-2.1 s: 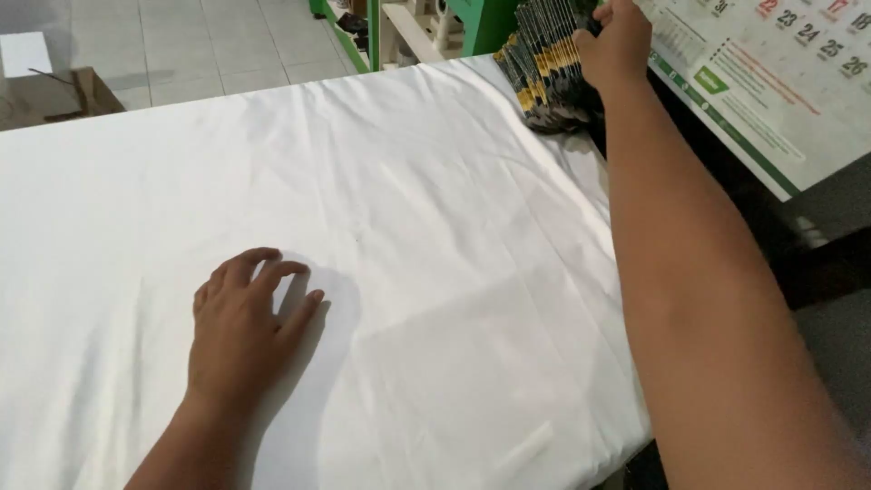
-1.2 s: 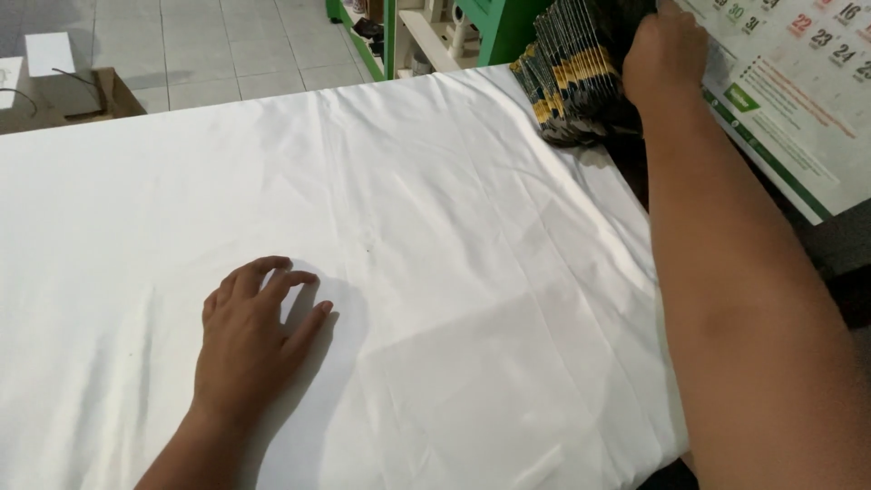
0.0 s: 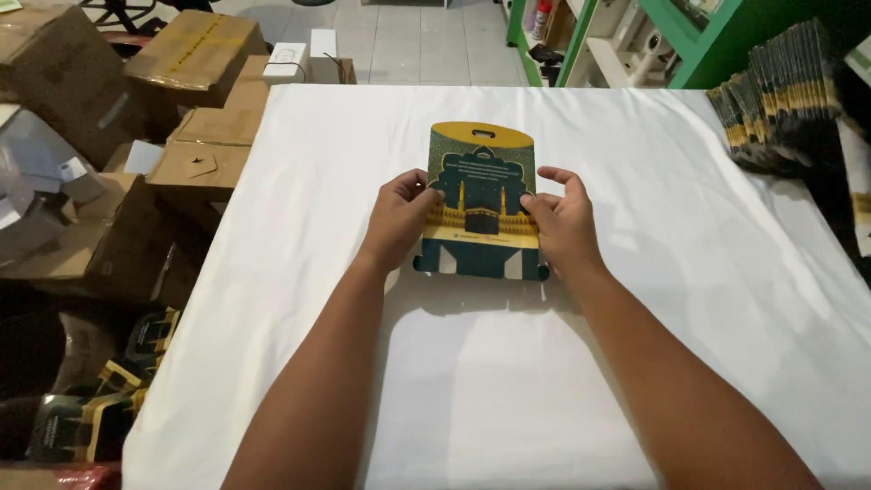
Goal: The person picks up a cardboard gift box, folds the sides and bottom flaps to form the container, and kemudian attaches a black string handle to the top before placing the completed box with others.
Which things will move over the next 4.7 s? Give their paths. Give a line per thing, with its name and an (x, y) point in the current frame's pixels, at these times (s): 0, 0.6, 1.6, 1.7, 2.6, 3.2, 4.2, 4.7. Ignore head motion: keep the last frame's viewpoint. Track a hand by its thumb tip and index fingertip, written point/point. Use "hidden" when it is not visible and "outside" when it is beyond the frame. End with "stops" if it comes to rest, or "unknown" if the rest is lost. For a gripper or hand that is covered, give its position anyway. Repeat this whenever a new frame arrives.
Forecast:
dark green and yellow cardboard gift box: (480, 199) (495, 211) (494, 207) (494, 207) (507, 198) (502, 199) (516, 211) (517, 217)
left hand: (450, 195)/(452, 196) (416, 161)/(423, 182) (460, 188)/(473, 177) (460, 188)/(473, 179) (491, 209)/(472, 151) (521, 241)/(466, 150) (500, 223)/(490, 176) (491, 194)/(501, 190)
right hand: (520, 203)/(537, 175) (523, 214)/(526, 195) (527, 197)/(517, 199) (528, 196)/(518, 198) (532, 214)/(536, 162) (523, 229)/(539, 152) (538, 202)/(537, 173) (540, 203)/(528, 187)

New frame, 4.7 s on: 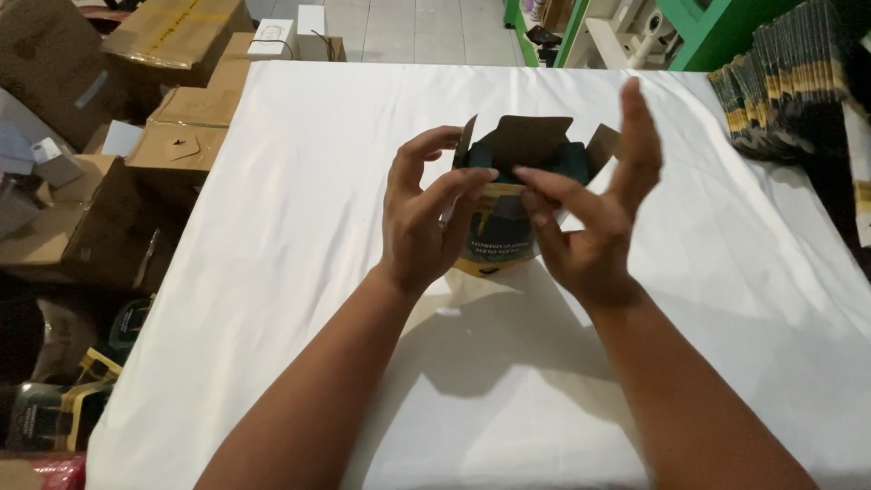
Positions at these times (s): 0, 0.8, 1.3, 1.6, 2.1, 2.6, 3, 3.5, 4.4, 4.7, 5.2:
left hand: (478, 177)/(489, 173) (464, 166)/(484, 139) (498, 197)/(503, 180) (497, 204)/(494, 176) (494, 206)/(501, 196) (495, 210)/(496, 199) (446, 172)/(421, 99) (523, 226)/(521, 181) (531, 233)/(529, 184) (530, 235)/(525, 186) (518, 228)/(518, 201)
right hand: (531, 187)/(518, 170) (546, 211)/(587, 155) (525, 212)/(540, 175) (516, 205)/(530, 179) (512, 209)/(510, 200) (521, 210)/(530, 203) (513, 222)/(560, 191) (545, 191)/(527, 171) (536, 210)/(565, 189) (537, 209)/(560, 187) (528, 210)/(524, 202)

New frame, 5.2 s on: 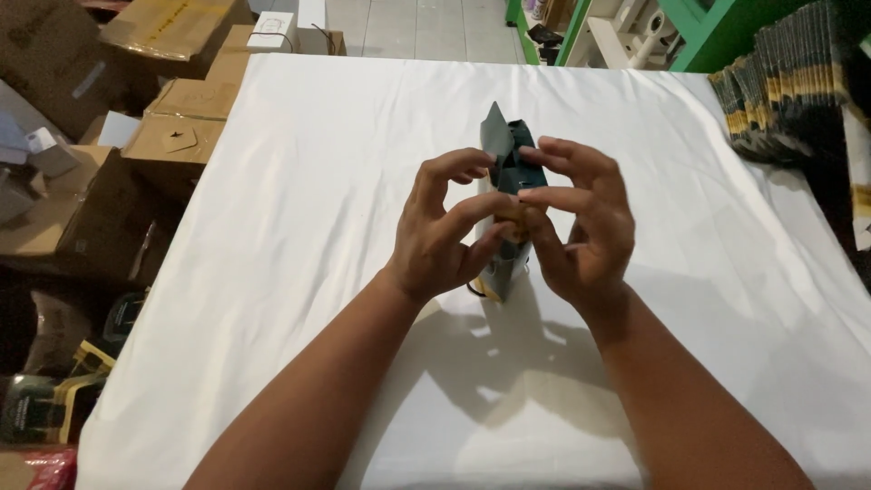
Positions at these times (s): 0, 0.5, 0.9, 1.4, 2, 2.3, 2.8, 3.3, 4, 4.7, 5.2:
dark green and yellow cardboard gift box: (508, 207) (512, 202) (519, 166) (526, 186) (525, 191) (525, 192) (524, 191) (521, 190) (499, 181) (502, 178) (491, 178)
left hand: (517, 226)/(517, 199) (527, 238)/(514, 189) (508, 208)/(506, 166) (493, 208)/(499, 190) (500, 216)/(496, 188) (498, 215)/(495, 188) (499, 216)/(493, 187) (499, 215)/(492, 185) (504, 200)/(501, 189) (517, 196)/(510, 187) (503, 182)/(501, 184)
right hand: (527, 207)/(523, 199) (521, 206)/(540, 197) (505, 227)/(499, 193) (512, 195)/(523, 175) (520, 186)/(523, 191) (521, 186)/(531, 197) (520, 190)/(530, 206) (515, 197)/(528, 208) (525, 185)/(530, 155) (536, 178)/(527, 153) (515, 207)/(528, 167)

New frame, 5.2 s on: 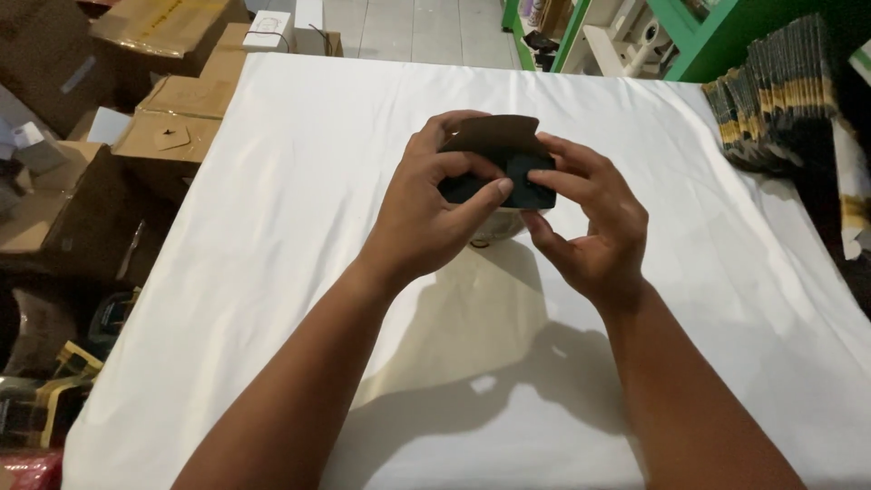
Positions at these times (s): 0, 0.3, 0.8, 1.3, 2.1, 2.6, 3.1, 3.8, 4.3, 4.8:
dark green and yellow cardboard gift box: (495, 181) (493, 181) (501, 184) (499, 184) (504, 174) (534, 213) (495, 169) (522, 194) (521, 196) (518, 188)
left hand: (507, 185)/(505, 187) (501, 182)/(501, 187) (486, 187)/(480, 136) (462, 178)/(462, 135) (523, 231)/(513, 154) (539, 276)/(549, 220) (505, 226)/(496, 167) (519, 252)/(507, 207) (520, 252)/(511, 209) (523, 242)/(504, 196)
right hand: (519, 210)/(532, 170) (522, 210)/(530, 181) (548, 188)/(558, 155) (541, 194)/(570, 136) (537, 196)/(540, 143) (588, 156)/(570, 154) (526, 201)/(530, 137) (558, 176)/(579, 167) (558, 178)/(551, 175) (530, 208)/(563, 143)

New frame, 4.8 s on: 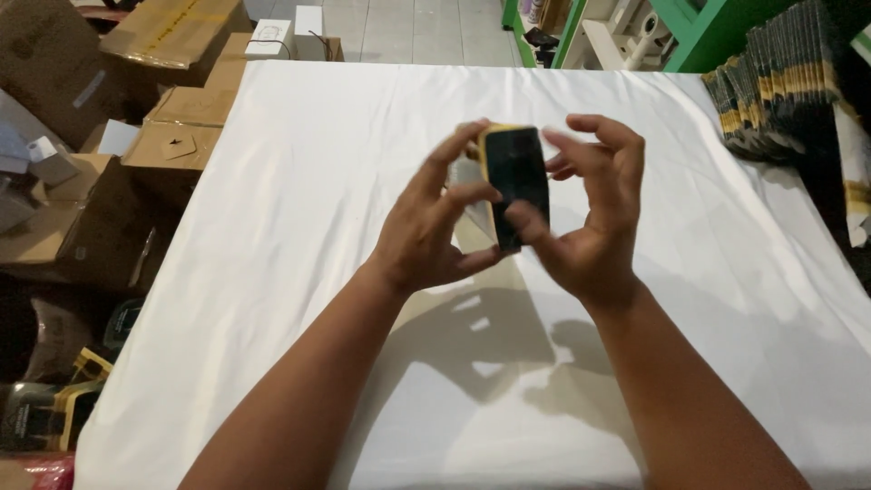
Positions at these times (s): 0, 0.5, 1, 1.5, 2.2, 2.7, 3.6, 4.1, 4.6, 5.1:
dark green and yellow cardboard gift box: (506, 186) (497, 159) (499, 164) (499, 163) (499, 175) (498, 117) (488, 193) (512, 209) (507, 201) (501, 207)
left hand: (515, 240)/(493, 194) (468, 177)/(457, 117) (469, 177)/(461, 137) (468, 175)/(462, 139) (481, 193)/(479, 163) (452, 157)/(426, 106) (504, 234)/(446, 130) (526, 256)/(495, 155) (521, 249)/(475, 148) (498, 209)/(494, 157)
right hand: (517, 205)/(547, 141) (524, 194)/(566, 125) (531, 194)/(563, 138) (533, 195)/(560, 148) (540, 198)/(532, 181) (513, 204)/(512, 206) (528, 204)/(517, 149) (574, 158)/(555, 177) (565, 183)/(536, 164) (544, 163)/(538, 177)

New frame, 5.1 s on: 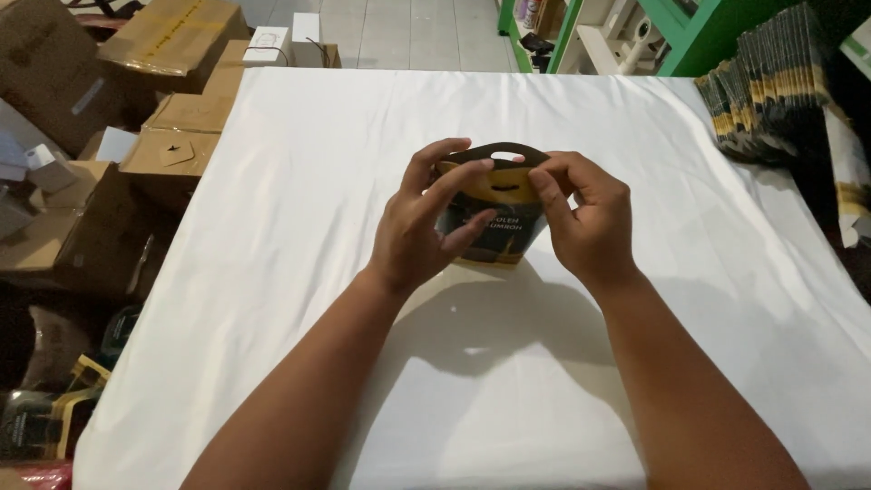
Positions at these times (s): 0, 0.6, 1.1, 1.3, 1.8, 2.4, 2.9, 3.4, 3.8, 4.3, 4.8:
dark green and yellow cardboard gift box: (495, 211) (493, 211) (493, 213) (490, 213) (490, 208) (485, 207) (465, 200) (490, 211) (491, 212) (492, 212) (498, 196)
left hand: (493, 213)/(487, 162) (453, 192)/(472, 163) (467, 196)/(475, 172) (473, 197)/(484, 178) (469, 199)/(462, 181) (461, 192)/(441, 158) (509, 241)/(447, 125) (471, 186)/(475, 167) (470, 177)/(472, 176) (468, 175)/(472, 176) (473, 188)/(474, 172)
right hand: (537, 167)/(532, 180) (540, 169)/(528, 157) (541, 175)/(521, 168) (499, 208)/(496, 195) (520, 192)/(538, 188) (521, 190)/(553, 176) (520, 192)/(517, 152) (526, 175)/(531, 160) (540, 170)/(528, 164) (537, 173)/(523, 170) (534, 182)/(526, 174)

